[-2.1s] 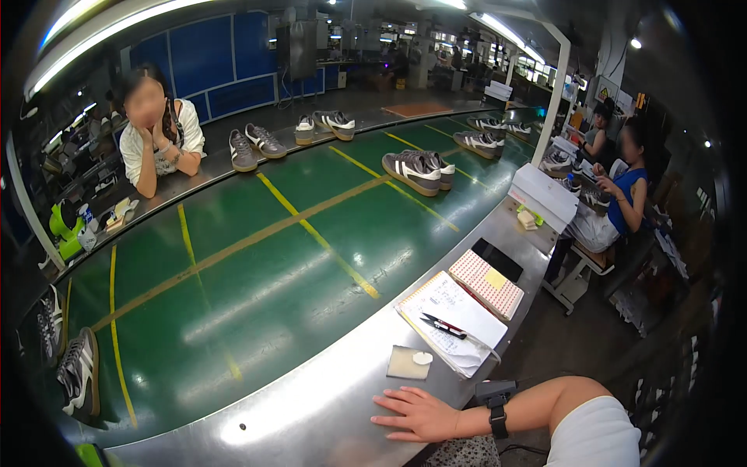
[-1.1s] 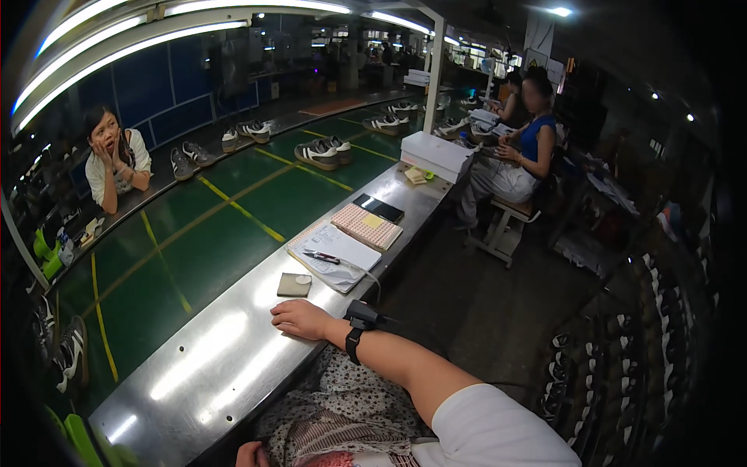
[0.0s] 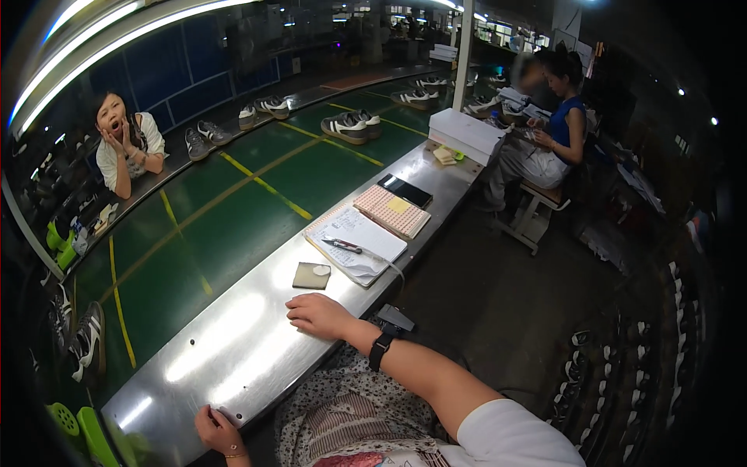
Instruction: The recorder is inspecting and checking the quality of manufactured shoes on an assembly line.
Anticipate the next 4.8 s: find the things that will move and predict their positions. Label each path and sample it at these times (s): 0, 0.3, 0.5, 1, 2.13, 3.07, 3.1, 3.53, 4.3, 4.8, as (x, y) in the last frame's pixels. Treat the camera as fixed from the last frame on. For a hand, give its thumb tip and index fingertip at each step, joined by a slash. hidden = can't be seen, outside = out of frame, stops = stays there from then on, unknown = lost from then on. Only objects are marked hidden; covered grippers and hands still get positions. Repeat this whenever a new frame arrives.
grey sneaker with white stripes (right foot): (90, 342) (90, 342) (90, 342) (90, 342) (102, 323) (193, 362) (192, 362) (220, 345) (220, 340) (217, 339)
grey sneaker with white stripes (left foot): (77, 343) (77, 343) (77, 343) (77, 343) (86, 338) (157, 378) (157, 377) (167, 387) stops
beige square cleaning pad: (312, 276) (312, 276) (312, 276) (312, 276) (312, 276) (303, 281) (304, 282) (327, 291) (271, 354) (270, 362)
left hand: (211, 412)/(207, 409) (210, 413)/(207, 409) (214, 412)/(210, 408) (210, 408)/(203, 400) (115, 358)/(102, 356) (214, 427)/(199, 413) (215, 423)/(201, 410) (279, 393)/(274, 386) (297, 394)/(284, 378) (292, 394)/(284, 378)
right hand: (295, 324)/(294, 318) (294, 321)/(293, 317) (298, 321)/(297, 315) (311, 319)/(307, 312) (311, 324)/(306, 310) (311, 289)/(309, 271) (313, 289)/(312, 274) (337, 277)/(329, 268) (270, 364)/(271, 339) (268, 368)/(268, 342)

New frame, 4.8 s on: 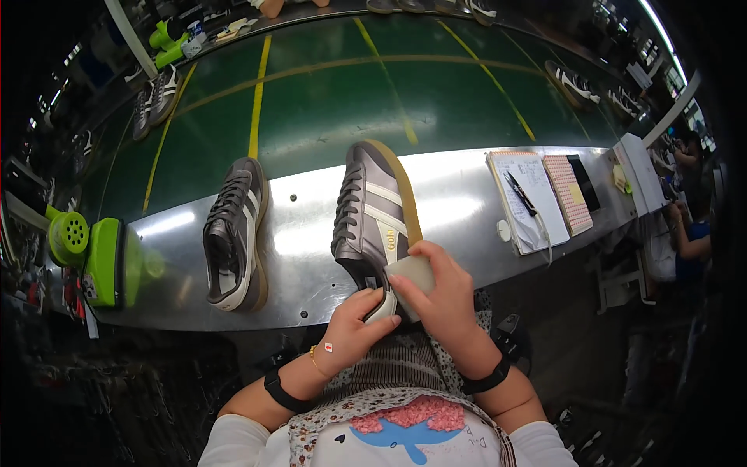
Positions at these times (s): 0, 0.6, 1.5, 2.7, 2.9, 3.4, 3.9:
grey sneaker with white stripes (right foot): (376, 224) (385, 222) (380, 223) (379, 227) (367, 230) (364, 222) (384, 211)
beige square cleaning pad: (410, 280) (466, 251) (474, 229) stops
left hand: (398, 323)/(396, 297) (398, 321)/(392, 305) (400, 321)/(389, 307) (398, 328)/(387, 307) (391, 335)/(386, 313) (386, 342)/(387, 317) (332, 315)/(330, 289)
right hand: (396, 282)/(415, 251) (455, 242)/(476, 217) (419, 264)/(417, 240) (401, 269)/(407, 245) (395, 285)/(402, 249) (399, 298)/(403, 251) (448, 251)/(443, 229)

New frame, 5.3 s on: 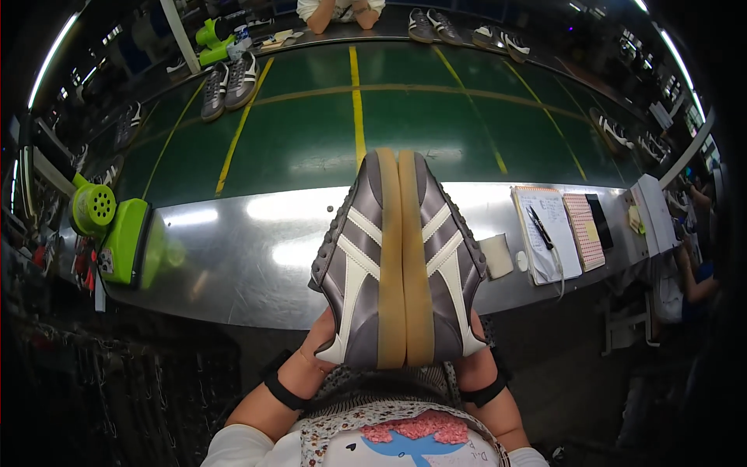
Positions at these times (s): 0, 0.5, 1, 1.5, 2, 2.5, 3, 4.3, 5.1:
grey sneaker with white stripes (right foot): (439, 257) (441, 261) (447, 264) (452, 267) (461, 292) (457, 298) (454, 297) (433, 259) (439, 258)
grey sneaker with white stripes (left foot): (364, 257) (363, 263) (357, 265) (345, 256) stops
left hand: (345, 298)/(367, 286) (356, 311)/(369, 299) (349, 301)/(368, 289) (325, 298)/(322, 258) (411, 370)/(405, 288) (417, 362)/(410, 295) unknown

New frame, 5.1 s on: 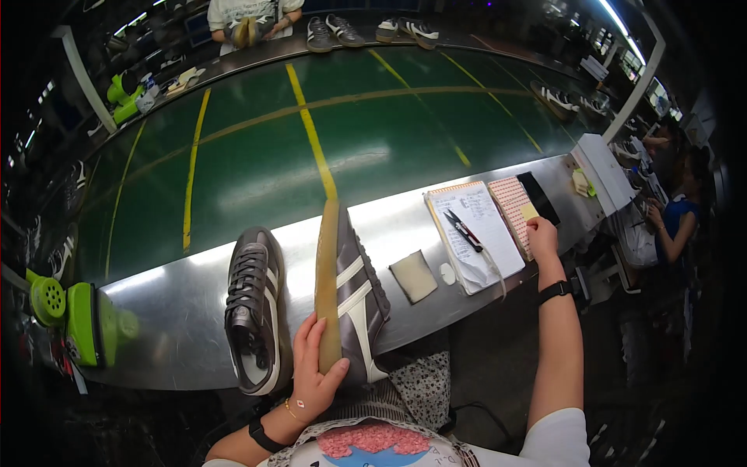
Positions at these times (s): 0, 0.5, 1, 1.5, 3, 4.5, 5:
left hand: (346, 363)/(322, 320) (348, 363)/(326, 319) (344, 363)/(322, 319) (329, 359)/(312, 317) (330, 370)/(311, 321) unknown
right hand: (530, 227)/(529, 224) (530, 226)/(531, 221) (529, 227)/(531, 220) (517, 226)/(520, 224) (449, 251)/(446, 254) (390, 284)/(388, 279) (373, 279)/(370, 278)

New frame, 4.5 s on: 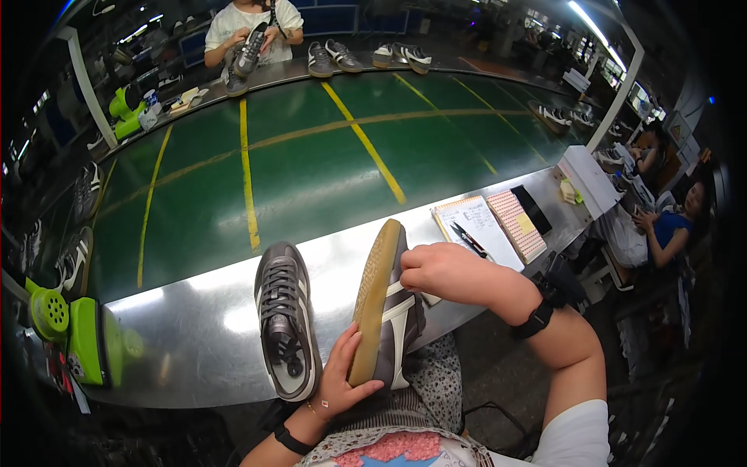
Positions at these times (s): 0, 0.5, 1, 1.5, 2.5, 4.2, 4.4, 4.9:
grey sneaker with white stripes (right foot): hidden (385, 308) (384, 306) (368, 307) (368, 316) (336, 276) stops
grey sneaker with white stripes (left foot): (287, 320) (287, 320) (287, 320) (287, 320) (290, 325) (305, 266) stops
right hand: (419, 286)/(418, 282) (404, 283)/(401, 283) (433, 276)/(431, 269) (399, 321)/(365, 320) (398, 334)/(392, 302) (375, 325)/(380, 311) (377, 340)/(380, 335) (384, 353)/(382, 338)

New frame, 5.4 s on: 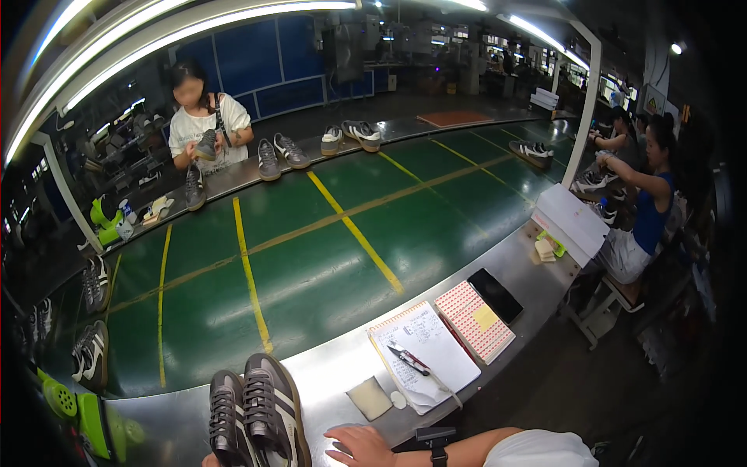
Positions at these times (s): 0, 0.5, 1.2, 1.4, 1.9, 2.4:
grey sneaker with white stripes (right foot): (274, 414) (279, 413) (317, 411) (353, 390) (365, 382) (313, 406)
left hand: (239, 462)/(221, 454) (230, 451)/(226, 444) (221, 449)/(215, 439) (226, 448)/(217, 433) (221, 445)/(215, 434) (193, 455)/(190, 447)
right hand: (332, 455)/(329, 438) (286, 453)/(302, 418) (345, 440)/(326, 407) (376, 433)/(357, 398) (395, 417)/(377, 385) (336, 435)/(328, 394)

